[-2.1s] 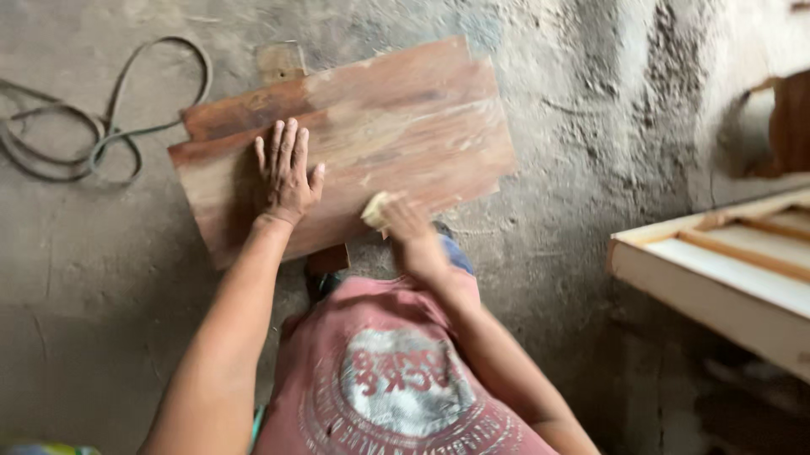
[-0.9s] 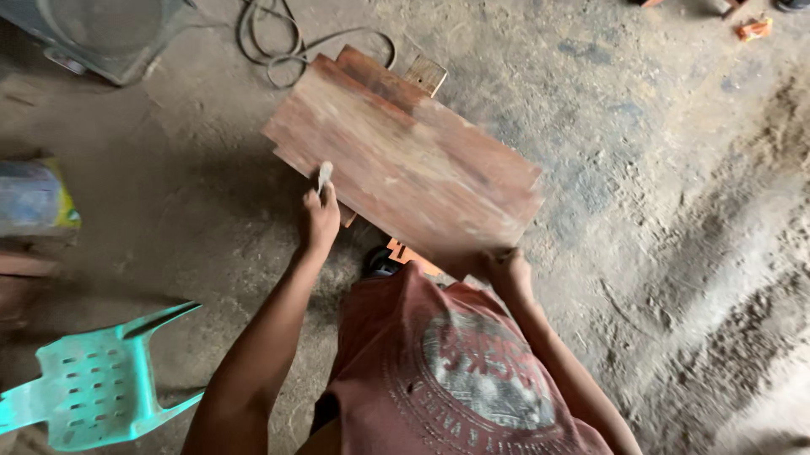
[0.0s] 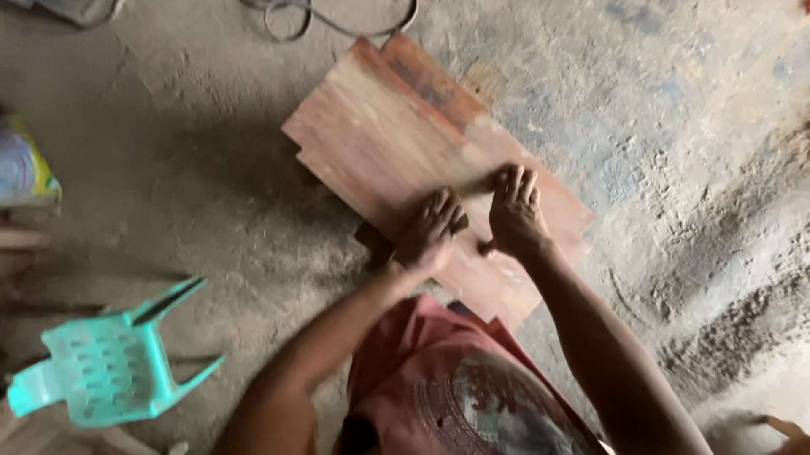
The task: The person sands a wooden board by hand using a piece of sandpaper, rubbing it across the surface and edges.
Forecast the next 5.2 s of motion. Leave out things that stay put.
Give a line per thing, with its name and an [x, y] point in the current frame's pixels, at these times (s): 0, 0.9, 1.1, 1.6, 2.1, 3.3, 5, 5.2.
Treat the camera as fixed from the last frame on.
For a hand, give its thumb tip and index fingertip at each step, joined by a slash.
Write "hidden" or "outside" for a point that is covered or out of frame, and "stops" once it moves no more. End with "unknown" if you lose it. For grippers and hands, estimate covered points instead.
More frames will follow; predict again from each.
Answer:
reddish wooden board: [433, 177] [435, 177] [433, 169] [438, 184] [446, 183] [470, 189] [458, 201] [457, 186]
yellowish sandpaper piece: [449, 215] [369, 145] [373, 107] [427, 190] [445, 181] [482, 161] [408, 123] [426, 123]
left hand: [446, 222]/[449, 202] [403, 160]/[403, 140] [391, 137]/[385, 120] [454, 208]/[459, 187] [432, 178]/[439, 157] [486, 178]/[499, 156] [403, 151]/[404, 119] [429, 139]/[422, 122]
right hand: [483, 258]/[507, 175] [485, 251]/[511, 172] [482, 250]/[509, 173] [485, 242]/[510, 176] [490, 264]/[515, 184] [497, 210]/[531, 169] [503, 191]/[532, 154] [504, 182]/[533, 145]

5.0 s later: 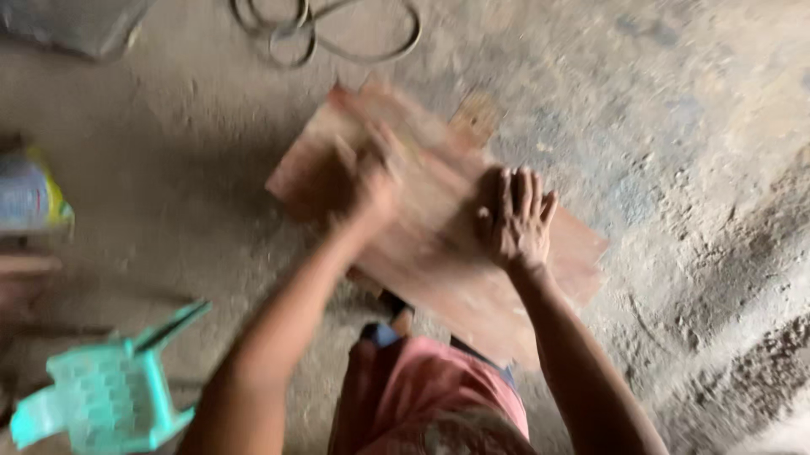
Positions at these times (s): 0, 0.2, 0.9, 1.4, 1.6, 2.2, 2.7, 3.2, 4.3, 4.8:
reddish wooden board: [437, 221] [433, 206] [439, 222] [437, 213] [433, 206] [437, 210] [443, 208] [446, 207] [458, 208] [455, 174]
yellowish sandpaper piece: [383, 145] [401, 144] [428, 197] [417, 176] [378, 133] [408, 176] [348, 127] [238, 131] [378, 235] [365, 155]
left hand: [380, 173]/[379, 142] [405, 160]/[398, 143] [431, 197]/[427, 180] [416, 179]/[415, 166] [403, 151]/[407, 151] [416, 187]/[412, 173] [392, 153]/[383, 146] [254, 137]/[251, 126] [404, 257]/[395, 233] [379, 190]/[380, 162]
right hand: [481, 209]/[509, 169] [480, 200]/[509, 160] [482, 204]/[509, 164] [481, 205]/[508, 161] [481, 202]/[509, 158] [484, 202]/[511, 159] [485, 201]/[511, 158] [486, 198]/[511, 154] [516, 231]/[557, 197] [492, 279]/[510, 264]

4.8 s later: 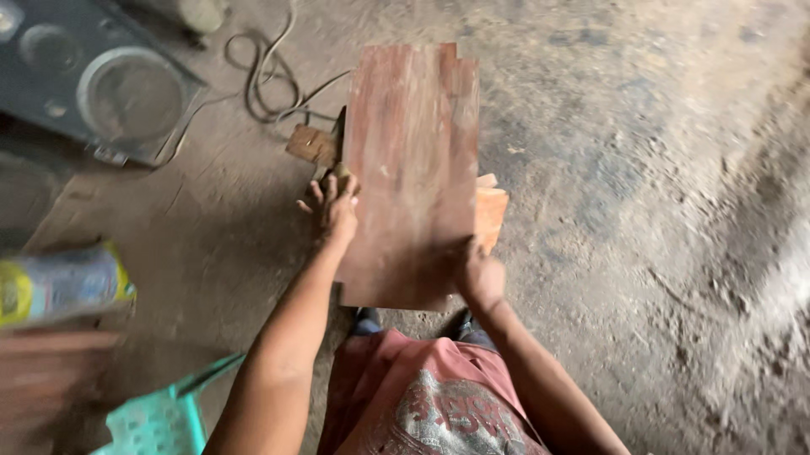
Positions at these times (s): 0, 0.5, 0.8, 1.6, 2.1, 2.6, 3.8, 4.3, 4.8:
reddish wooden board: [410, 174] [412, 163] [406, 164] [389, 155] [378, 151] [383, 160] [391, 157] [392, 151] [392, 162]
yellowish sandpaper piece: [338, 177] [367, 200] [403, 226] [379, 123] [363, 182] [407, 176] [411, 152] [423, 164] [444, 101]
left hand: [355, 201]/[352, 180] [369, 212]/[362, 211] [388, 201]/[382, 178] [332, 174]/[299, 159] [324, 176]/[294, 157] [333, 175]/[296, 159] stops
right hand: [463, 254]/[477, 239] [420, 255]/[441, 229] [419, 231]/[413, 223] [379, 167]/[373, 146] [376, 188]/[372, 168] [419, 158]/[419, 140] [432, 135]/[432, 115] [456, 139]/[443, 123] [440, 130]/[436, 103]

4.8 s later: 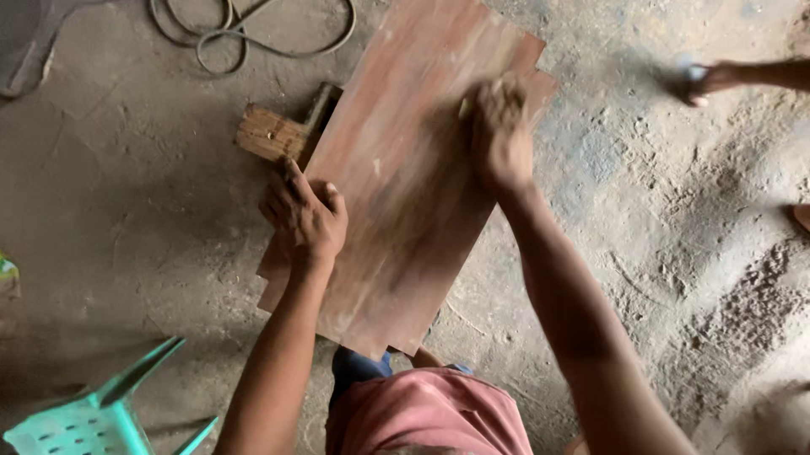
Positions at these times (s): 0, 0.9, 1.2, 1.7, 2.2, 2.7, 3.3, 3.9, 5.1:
reddish wooden board: [408, 171] [383, 162] [379, 166] [385, 173] [388, 169] [382, 168] [382, 171] [372, 179] [370, 173]
yellowish sandpaper piece: [485, 101] [446, 44] [392, 136] [441, 78] [432, 86] [368, 170] [391, 116] [359, 98] [479, 2]
right hand: [474, 137]/[473, 102] [405, 122]/[408, 76] [395, 146]/[395, 106] [410, 111]/[416, 78] [416, 130]/[415, 93] [383, 196]/[362, 159] [385, 143]/[393, 99] [399, 80]/[396, 38] [464, 29]/outside

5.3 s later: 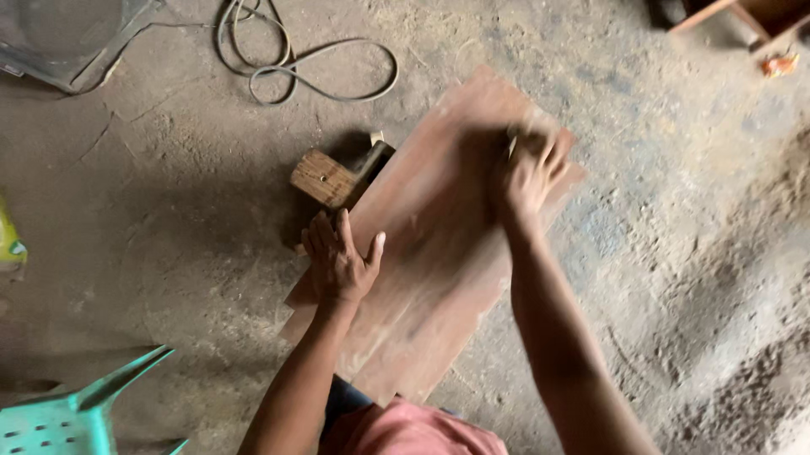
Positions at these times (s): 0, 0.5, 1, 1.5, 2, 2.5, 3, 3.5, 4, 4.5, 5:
reddish wooden board: [434, 236] [438, 236] [440, 232] [447, 242] [484, 312] [484, 312] [484, 312] [484, 312] [484, 312] [484, 312] [486, 296]
yellowish sandpaper piece: [523, 142] [532, 124] [401, 265] [390, 353] [426, 414] [380, 451] [374, 448] [395, 451] [396, 433] [387, 416] [332, 316]
left hand: [381, 233]/[340, 207] [383, 232]/[342, 207] [371, 232]/[330, 205] [382, 257]/[355, 222] [342, 419]/[342, 386] outside/[368, 448] [355, 420]/[365, 421] [376, 423]/[384, 421] [382, 419]/[381, 397] [381, 426]/[391, 380] [344, 322]/[345, 312]
right hand: [515, 153]/[518, 124] [521, 127]/[537, 112] [415, 284]/[414, 249] [395, 372]/[391, 333] [426, 444]/[417, 410] outside outside outside/[393, 447] outside/[393, 449] [393, 443]/[398, 417] [454, 372]/[495, 373]

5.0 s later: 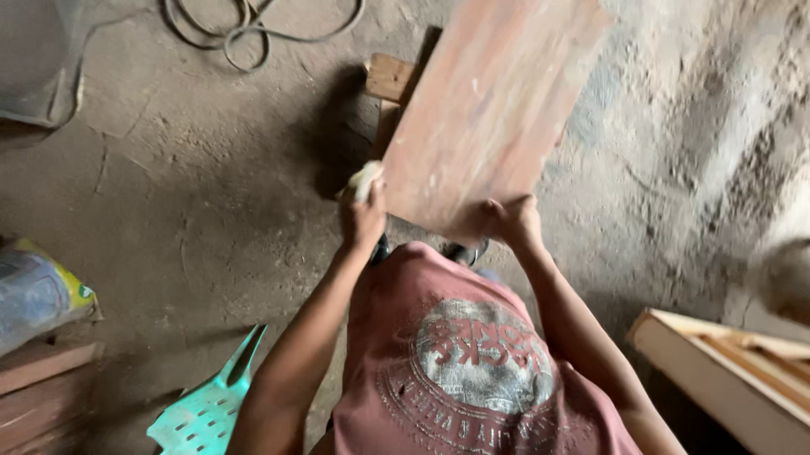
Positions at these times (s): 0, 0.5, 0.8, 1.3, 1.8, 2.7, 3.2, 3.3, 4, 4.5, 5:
yellowish sandpaper piece: [363, 181] [408, 131] [406, 161] [411, 128] [452, 164] [428, 209] [455, 195] [466, 172] [469, 178] [473, 151] [456, 174]
left hand: [376, 181]/[373, 175] [420, 142]/[411, 115] [416, 152]/[414, 132] [420, 132]/[418, 108] [456, 175]/[454, 151] [440, 210]/[442, 184] [464, 200]/[451, 165] [470, 188]/[455, 153] [477, 187]/[460, 150] [475, 173]/[466, 135] [460, 173]/[467, 146]
right hand: [491, 205]/[529, 192] [473, 149]/[509, 106] [477, 148]/[503, 99] [478, 139]/[503, 95] [483, 132]/[509, 92] [483, 130]/[507, 91] [484, 140]/[507, 101] [485, 140]/[508, 101] [487, 138]/[511, 97] [486, 144]/[510, 103] [489, 143]/[510, 108]

